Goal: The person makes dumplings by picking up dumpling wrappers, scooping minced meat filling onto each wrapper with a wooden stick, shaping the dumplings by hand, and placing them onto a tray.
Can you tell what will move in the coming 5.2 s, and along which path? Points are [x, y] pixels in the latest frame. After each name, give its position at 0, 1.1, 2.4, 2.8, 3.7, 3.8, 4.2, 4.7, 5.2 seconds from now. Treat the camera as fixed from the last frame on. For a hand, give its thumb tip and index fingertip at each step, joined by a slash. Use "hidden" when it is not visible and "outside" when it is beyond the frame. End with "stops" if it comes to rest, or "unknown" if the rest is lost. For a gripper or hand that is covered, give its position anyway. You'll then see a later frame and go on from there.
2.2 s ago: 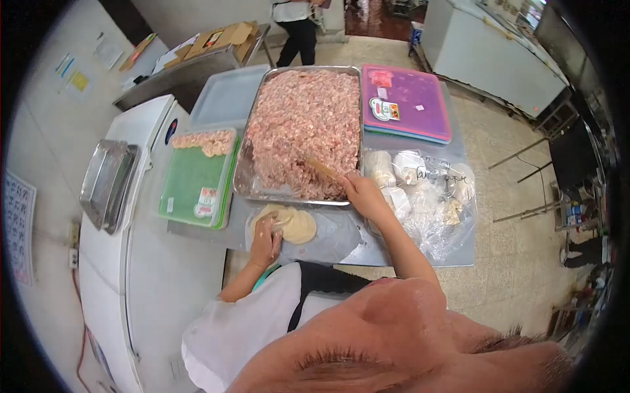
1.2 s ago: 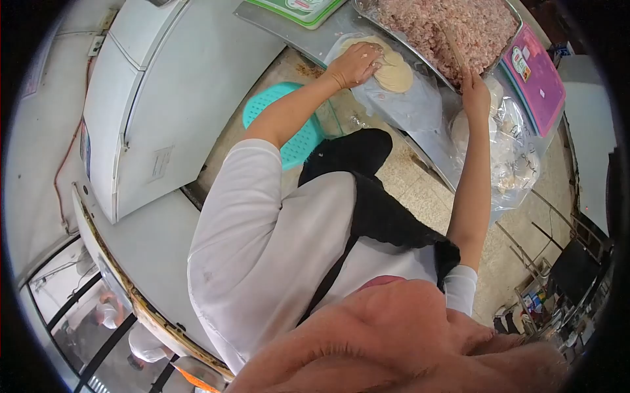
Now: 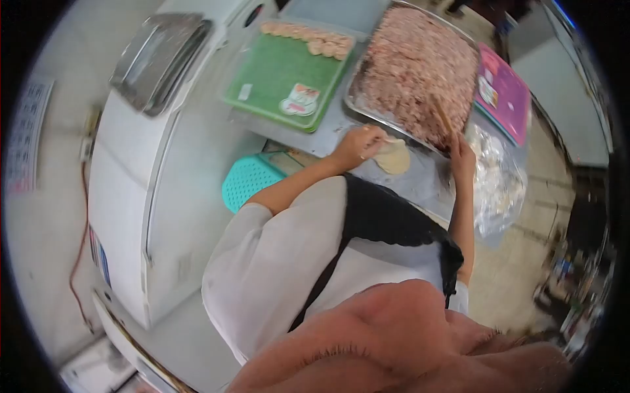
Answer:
wooden stick: [443, 118] [434, 134] [431, 96] [435, 117] [434, 99] [442, 109] [432, 103] [450, 106] [441, 99]
round dumpling wrapper: [388, 146] [362, 131] [391, 69] [403, 87] [396, 73] [405, 73] [403, 81] [395, 74] [399, 73]
left hand: [380, 145]/[380, 139] [362, 121]/[369, 120] [384, 43]/[399, 49] [409, 108]/[431, 63] [408, 96]/[410, 77] [416, 96]/[421, 72] [407, 96]/[411, 85] [407, 96]/[413, 74] [405, 93]/[410, 71]
right hand: [456, 135]/[455, 138] [436, 139]/[447, 148] [440, 122]/[443, 111] [446, 138]/[445, 138] [441, 125]/[441, 114] [455, 129]/[456, 121] [442, 129]/[445, 116] [456, 129]/[456, 121] [457, 128]/[462, 116]

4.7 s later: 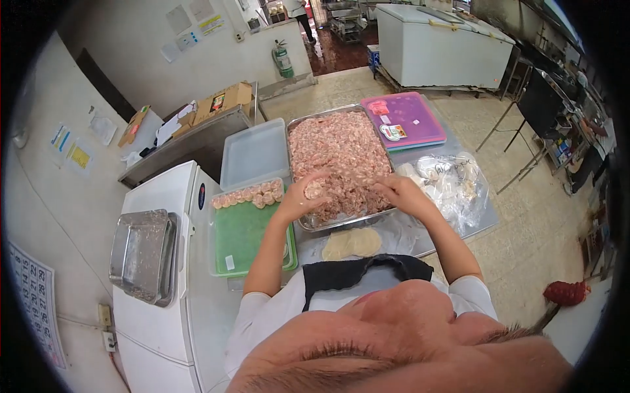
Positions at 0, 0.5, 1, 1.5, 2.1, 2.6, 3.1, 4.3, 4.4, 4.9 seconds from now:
wooden stick: [362, 178] [350, 182] [350, 180] [367, 181] [342, 183] [360, 183] [356, 175] [357, 187] [368, 195] [388, 198]
round dumpling wrapper: [314, 190] [317, 187] [320, 186] [319, 185] [313, 188] [233, 204] [244, 206] [250, 203] stops
left hand: [332, 198]/[324, 180] [330, 196]/[323, 178] [333, 196]/[328, 186] [335, 193]/[331, 175] [329, 199]/[324, 181] [244, 210]/[234, 202] [252, 210]/[233, 198] [344, 249]/[347, 239] [343, 248]/[345, 240] [329, 230]/[330, 226]
right hand: [377, 189]/[375, 183] [373, 189]/[372, 178] [370, 189]/[367, 179] [382, 186]/[379, 182] [364, 189]/[362, 179] [368, 188]/[369, 179] [368, 186]/[370, 180] [368, 192]/[369, 184] [380, 192]/[386, 189] [397, 192]/[400, 193]

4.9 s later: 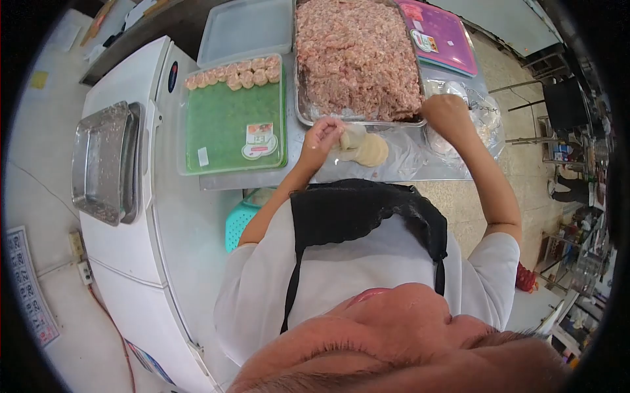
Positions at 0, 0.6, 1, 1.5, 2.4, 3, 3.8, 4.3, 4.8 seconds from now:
wooden stick: [417, 113] [407, 109] [403, 96] [398, 93] [375, 110] [405, 111] [386, 112] [348, 113] [383, 83]
round dumpling wrapper: [350, 137] [344, 140] [344, 139] [356, 137] [375, 140] [356, 143] [298, 145] [270, 125] [352, 69]
left hand: [339, 130]/[341, 125] [335, 146]/[337, 132] [340, 140]/[343, 135] [345, 138]/[348, 129] [367, 133]/[372, 124] [347, 139]/[346, 125] [286, 135]/[289, 125] [255, 123]/[259, 115] [312, 52]/[343, 45]
right hand: [431, 111]/[433, 114] [422, 108]/[425, 109] [425, 100]/[427, 103] [420, 103]/[424, 105] [387, 136]/[389, 135] [413, 116]/[416, 117] [397, 121]/[398, 122] [358, 113]/[364, 116] [405, 97]/[404, 93]

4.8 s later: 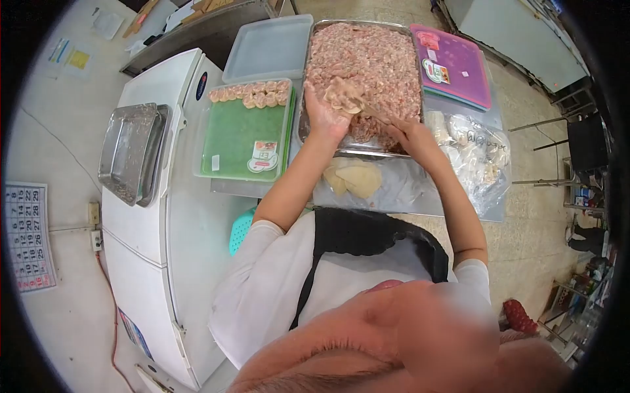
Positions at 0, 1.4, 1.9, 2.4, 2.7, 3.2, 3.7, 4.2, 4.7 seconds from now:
wooden stick: [372, 114] [403, 112] [415, 134] [383, 110] [353, 121] [409, 153] [422, 139] [416, 146] [403, 153]
round dumpling wrapper: [343, 99] [360, 115] [370, 125] [339, 115] [288, 110] [235, 104] stops
round dumpling wrapper: hidden hidden hidden hidden hidden hidden [354, 179] [362, 180] [335, 157]
left hand: [305, 83]/[339, 75] [372, 124]/[368, 118] [386, 138]/[380, 117] [356, 128]/[351, 105] [307, 124]/[299, 106] [237, 112]/[224, 95] [256, 114]/[250, 93] [361, 186]/[358, 179] [318, 155]/[321, 151]
right hand: [392, 129]/[394, 125] [429, 129]/[425, 115] [440, 145]/[429, 137] [418, 129]/[415, 115] [369, 131]/[372, 119] [415, 166]/[413, 160] [441, 145]/[454, 149] [423, 153]/[425, 154] [416, 152]/[417, 153]

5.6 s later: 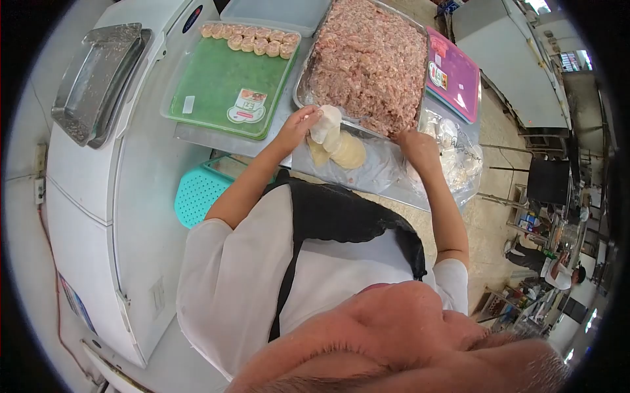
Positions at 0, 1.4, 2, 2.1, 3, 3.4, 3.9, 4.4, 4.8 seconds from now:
wooden stick: [393, 135] [403, 130] [362, 119] [364, 121] [375, 110] [383, 97] [416, 119] [391, 98] [416, 107]
round dumpling wrapper: [327, 126] [336, 127] [331, 127] [337, 129] [344, 90] [348, 85] [377, 98] [366, 86] [389, 96]
left hand: [318, 113]/[322, 113] [333, 119]/[339, 118] [330, 118]/[337, 114] [333, 119]/[342, 115] [311, 65]/[348, 64] [326, 55]/[357, 66] [391, 112]/[397, 89] [380, 98]/[371, 80] [398, 112]/[403, 87]
right hand: [402, 137]/[407, 141] [408, 129]/[412, 133] [373, 120]/[367, 128] [363, 126]/[358, 131] [392, 129]/[393, 117] [408, 127]/[409, 115] [429, 130]/[421, 123] [415, 112]/[413, 103] [431, 125]/[426, 115]

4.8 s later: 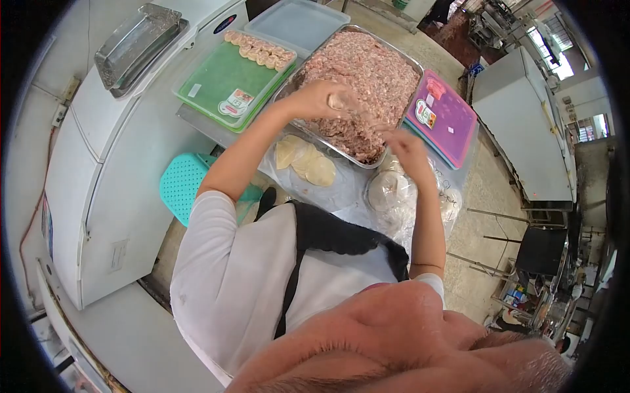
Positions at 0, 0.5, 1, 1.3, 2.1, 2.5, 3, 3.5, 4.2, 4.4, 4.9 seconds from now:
wooden stick: [370, 120] [357, 93] [347, 102] [353, 112] [364, 136] [363, 154] [373, 144] [343, 148] [312, 120] [317, 127] [340, 153]
round dumpling wrapper: [337, 101] [318, 84] [239, 61] [231, 46] [236, 48] stops
round dumpling wrapper: hidden hidden hidden [319, 170] [319, 170] [316, 168] [305, 141] [290, 147] [295, 144] [306, 143] [283, 118]
left hand: [344, 118]/[354, 96] [327, 100]/[329, 80] [241, 72]/[242, 58] [233, 54]/[230, 37] [306, 154]/[313, 144] [320, 181]/[326, 173] [299, 138]/[302, 133] [285, 141]/[289, 135] [286, 133]/[292, 133] [298, 136]/[303, 135] [271, 107]/[277, 102]
right hand: [382, 138]/[381, 131] [380, 115]/[383, 108] [344, 107]/[350, 102] [349, 117]/[353, 114] [373, 132]/[381, 136] [376, 157]/[380, 159] [379, 146]/[382, 150] [354, 154]/[357, 158] [312, 125]/[315, 134] [307, 133]/[308, 139] [334, 161]/[344, 167]

